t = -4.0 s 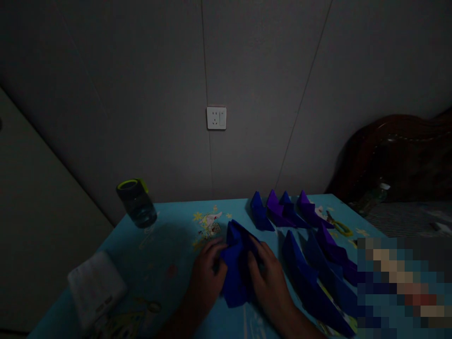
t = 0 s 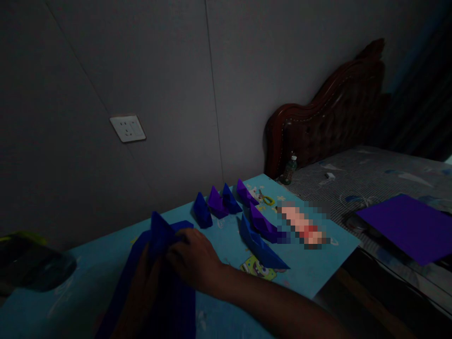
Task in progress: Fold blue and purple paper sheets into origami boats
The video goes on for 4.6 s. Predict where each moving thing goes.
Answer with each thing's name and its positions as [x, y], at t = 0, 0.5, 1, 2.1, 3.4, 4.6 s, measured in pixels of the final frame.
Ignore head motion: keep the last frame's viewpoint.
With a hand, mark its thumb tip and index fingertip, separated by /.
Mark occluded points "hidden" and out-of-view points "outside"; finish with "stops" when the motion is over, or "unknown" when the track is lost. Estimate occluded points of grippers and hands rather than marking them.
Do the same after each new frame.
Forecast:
dark blue origami boat paper: [162, 250] [174, 256] [167, 263] [175, 257] [151, 233] [156, 277]
right hand: [168, 260]/[170, 256] [176, 266]/[179, 247] [183, 266]/[177, 255] [181, 257]/[192, 244] [210, 214]/[212, 225] [194, 240]/[192, 244]

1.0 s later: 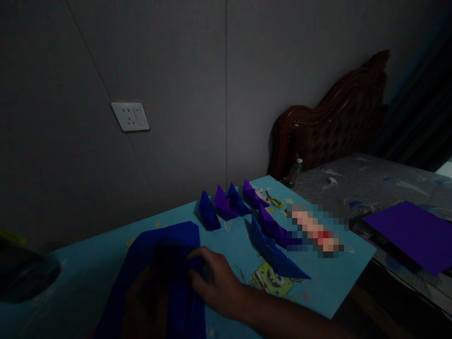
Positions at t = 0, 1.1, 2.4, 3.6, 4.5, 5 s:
dark blue origami boat paper: [172, 268] [182, 262] [155, 234] [162, 287] [164, 291] [171, 281]
left hand: [164, 279]/[163, 267] [163, 277]/[168, 265] [97, 273]/[101, 263] unknown
right hand: [192, 273]/[185, 260] [190, 262]/[202, 247] [224, 215]/[224, 227] [207, 243]/[202, 247] [197, 293]/[189, 294] [203, 278]/[199, 249]

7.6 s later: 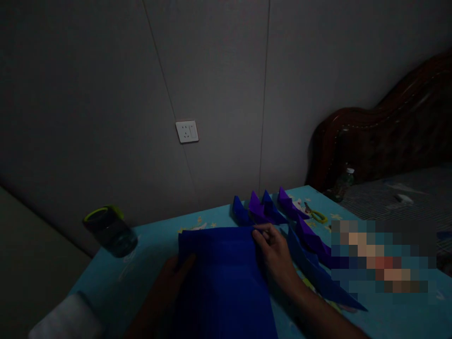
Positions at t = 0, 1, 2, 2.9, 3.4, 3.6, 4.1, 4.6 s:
dark blue origami boat paper: [223, 285] [200, 288] stops
dark blue origami boat paper: [242, 213] [243, 219] [218, 274] [226, 263] [227, 261] [223, 257] [225, 252] [220, 241]
left hand: [196, 253]/[200, 258] [212, 271]/[207, 249] [208, 263]/[212, 261] [220, 273]/[221, 266] [218, 271]/[218, 260] [216, 264]/[206, 252] [196, 255]/[195, 246] [172, 243]/[174, 238]
right hand: [253, 231]/[252, 230] [253, 237]/[255, 232] [231, 269]/[223, 266] [232, 266]/[235, 256] [238, 263]/[232, 252] [242, 260]/[234, 250] [250, 234]/[246, 230] [264, 221]/[263, 213]

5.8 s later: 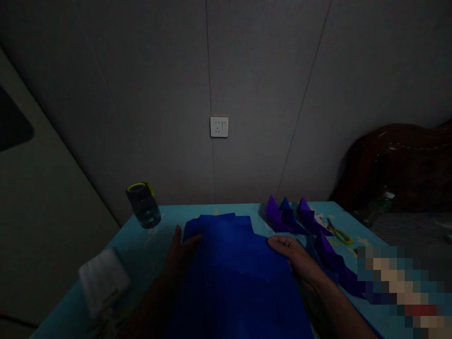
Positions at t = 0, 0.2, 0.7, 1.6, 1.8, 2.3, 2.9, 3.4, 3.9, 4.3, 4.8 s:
dark blue origami boat paper: [237, 284] [239, 287] [235, 269] [227, 235] [229, 235] [229, 264] [225, 266] [231, 275] [238, 288] stops
right hand: [267, 240]/[269, 252] [265, 238]/[264, 246] [258, 250]/[251, 263] [259, 240]/[258, 254] [261, 236]/[260, 256] [275, 287]/[274, 294] [254, 256]/[254, 242] [282, 241]/[263, 233] [314, 245]/[289, 233] [276, 248]/[269, 240] [280, 263]/[273, 255]

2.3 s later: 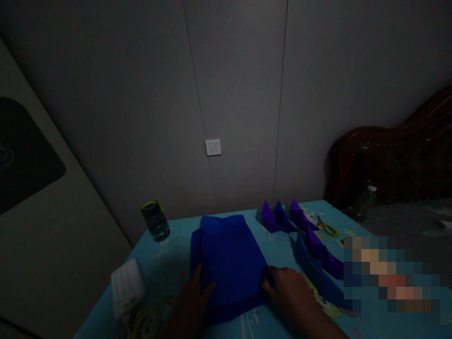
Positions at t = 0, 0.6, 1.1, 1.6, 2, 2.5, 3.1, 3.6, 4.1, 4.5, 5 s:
dark blue origami boat paper: [230, 261] [227, 264] [231, 267] [234, 272] stops
light blue origami boat paper: [314, 270] [314, 270] [314, 270] [314, 270] [314, 270] [314, 270] [301, 271] [222, 244] [228, 257] [232, 261] [237, 261]
right hand: [269, 277]/[269, 284] [252, 253]/[252, 242] [269, 235]/[255, 231] [293, 235]/[274, 229] [266, 243]/[262, 238] [271, 255]/[267, 250] [305, 281]/[302, 280] [239, 249]/[228, 248] [269, 225]/[254, 220] [257, 233]/[243, 231] [240, 259]/[234, 250]

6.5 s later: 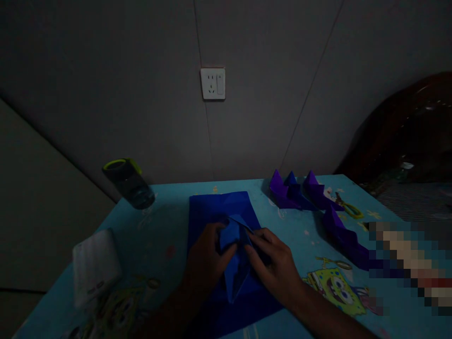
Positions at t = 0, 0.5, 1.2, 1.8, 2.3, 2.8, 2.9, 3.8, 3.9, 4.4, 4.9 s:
light blue origami boat paper: [235, 254] [240, 248] [247, 243] [238, 245] [241, 252] [241, 252] [243, 250] [241, 238] [242, 238] [242, 220] [227, 212]
left hand: [232, 243]/[225, 230] [227, 238]/[230, 230] [232, 241]/[235, 232] [228, 232]/[229, 226] [229, 234]/[227, 230] [235, 238]/[239, 239] [236, 240]/[241, 243] [225, 227]/[225, 241] [222, 225]/[223, 241] [201, 214]/[203, 223] [188, 211]/[194, 216]
right hand: [246, 250]/[237, 232] [250, 238]/[245, 221] [257, 227]/[263, 221] [253, 231]/[244, 231] [256, 227]/[257, 220] [256, 230]/[255, 232] [250, 235]/[251, 226] [269, 221]/[259, 217] unknown

